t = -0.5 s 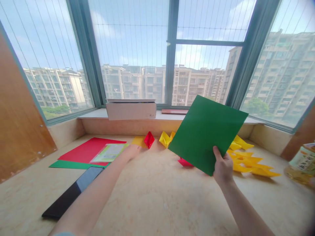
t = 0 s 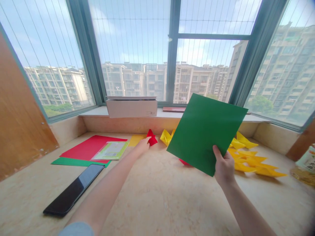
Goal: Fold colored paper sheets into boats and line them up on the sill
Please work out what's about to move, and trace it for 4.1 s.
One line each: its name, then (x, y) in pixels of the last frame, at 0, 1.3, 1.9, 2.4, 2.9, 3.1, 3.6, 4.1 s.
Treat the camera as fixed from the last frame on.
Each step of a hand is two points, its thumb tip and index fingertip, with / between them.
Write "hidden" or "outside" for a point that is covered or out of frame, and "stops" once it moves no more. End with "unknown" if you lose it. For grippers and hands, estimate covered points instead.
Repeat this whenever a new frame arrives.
green paper sheet: (207, 132) (216, 130) (215, 130) (215, 130) (193, 138) (193, 137) (188, 139) (175, 144)
yellow paper sheet: (136, 140) (142, 152) (143, 165) (131, 153) (114, 149) (117, 152) stops
left hand: (152, 143)/(152, 139) (147, 160)/(145, 158) (145, 177)/(144, 174) (129, 148)/(127, 145) (114, 139)/(111, 136) (123, 136)/(120, 133) (158, 152)/(160, 147) (159, 154)/(158, 151)
right hand: (214, 146)/(213, 145) (221, 145)/(219, 145) (219, 146)/(217, 147) (219, 146)/(216, 148) (207, 149)/(203, 146) (206, 148)/(202, 146) (198, 151)/(196, 144) (194, 154)/(191, 148)

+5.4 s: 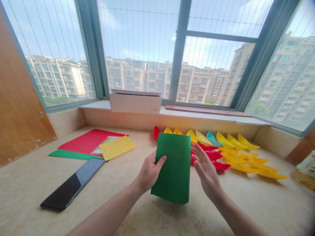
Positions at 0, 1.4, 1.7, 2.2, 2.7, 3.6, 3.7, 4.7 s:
green paper sheet: (173, 167) (182, 196) (182, 196) (181, 196) (181, 197) (181, 198) (181, 198) (178, 194)
left hand: (167, 156)/(169, 150) (167, 155)/(172, 164) (164, 154)/(166, 167) (162, 154)/(162, 166) (162, 153)/(158, 167) (165, 154)/(167, 163) (165, 154)/(168, 163) (164, 154)/(162, 165)
right hand: (194, 162)/(193, 147) (188, 164)/(182, 158) (189, 164)/(183, 160) (189, 165)/(184, 159) (197, 161)/(185, 159) (194, 163)/(186, 162) (195, 163)/(185, 161) (194, 159)/(184, 161)

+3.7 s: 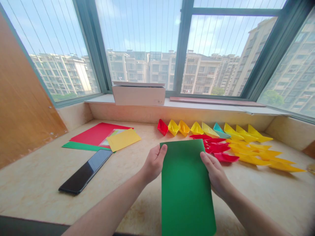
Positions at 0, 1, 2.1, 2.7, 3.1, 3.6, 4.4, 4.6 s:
green paper sheet: (187, 187) (183, 184) (192, 170) (189, 158) (189, 149) (186, 144) (192, 139) (186, 138)
left hand: (169, 145)/(173, 154) (168, 145)/(167, 156) (185, 162)/(188, 159) (179, 152)/(180, 146) (179, 154)/(183, 155) (176, 151)/(179, 148) (180, 154)/(181, 167) (179, 152)/(179, 163)
right hand: (200, 154)/(191, 152) (199, 150)/(189, 152) (220, 141)/(211, 139) (208, 146)/(205, 157) (209, 145)/(201, 152) (200, 150)/(199, 161) (200, 149)/(197, 157) (199, 151)/(195, 160)

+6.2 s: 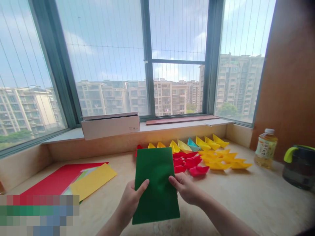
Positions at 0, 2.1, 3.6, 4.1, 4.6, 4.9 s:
green paper sheet: (156, 184) (153, 180) (148, 187) (151, 195) (153, 195) (152, 197)
left hand: (151, 180)/(153, 179) (149, 178)/(151, 184) (137, 173)/(150, 173) (146, 174)/(151, 180) (139, 174)/(152, 176) (135, 175)/(150, 176)

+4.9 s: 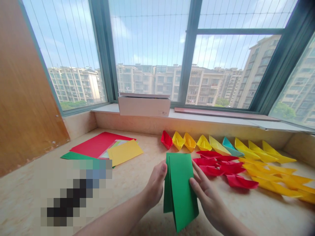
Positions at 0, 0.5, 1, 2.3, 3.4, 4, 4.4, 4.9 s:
green paper sheet: (181, 189) (182, 187) (183, 178) (180, 191) (183, 186) (183, 188) (182, 188) (181, 192)
left hand: (167, 161)/(180, 166) (172, 162)/(176, 156) (171, 159)/(168, 156) (171, 163)/(172, 172) (172, 163)/(174, 152) (174, 164)/(177, 168) (174, 164)/(175, 175) (172, 162)/(174, 176)
right hand: (193, 178)/(190, 161) (191, 179)/(191, 160) (192, 177)/(196, 160) (190, 181)/(180, 175) (190, 180)/(184, 174) stops

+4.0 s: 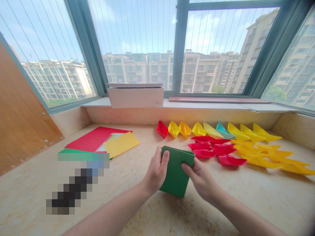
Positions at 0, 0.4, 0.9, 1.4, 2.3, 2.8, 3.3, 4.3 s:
left hand: (168, 151)/(171, 154) (167, 151)/(169, 161) (165, 149)/(168, 161) (168, 151)/(166, 157) (168, 151)/(168, 163) (171, 153)/(170, 149) (171, 153)/(171, 164) (171, 156)/(174, 152)
right hand: (183, 163)/(177, 159) (181, 163)/(177, 159) (182, 162)/(177, 160) (184, 162)/(177, 157) (186, 160)/(185, 156) (188, 157)/(188, 157) (188, 157)/(190, 160) (190, 159)/(191, 159)

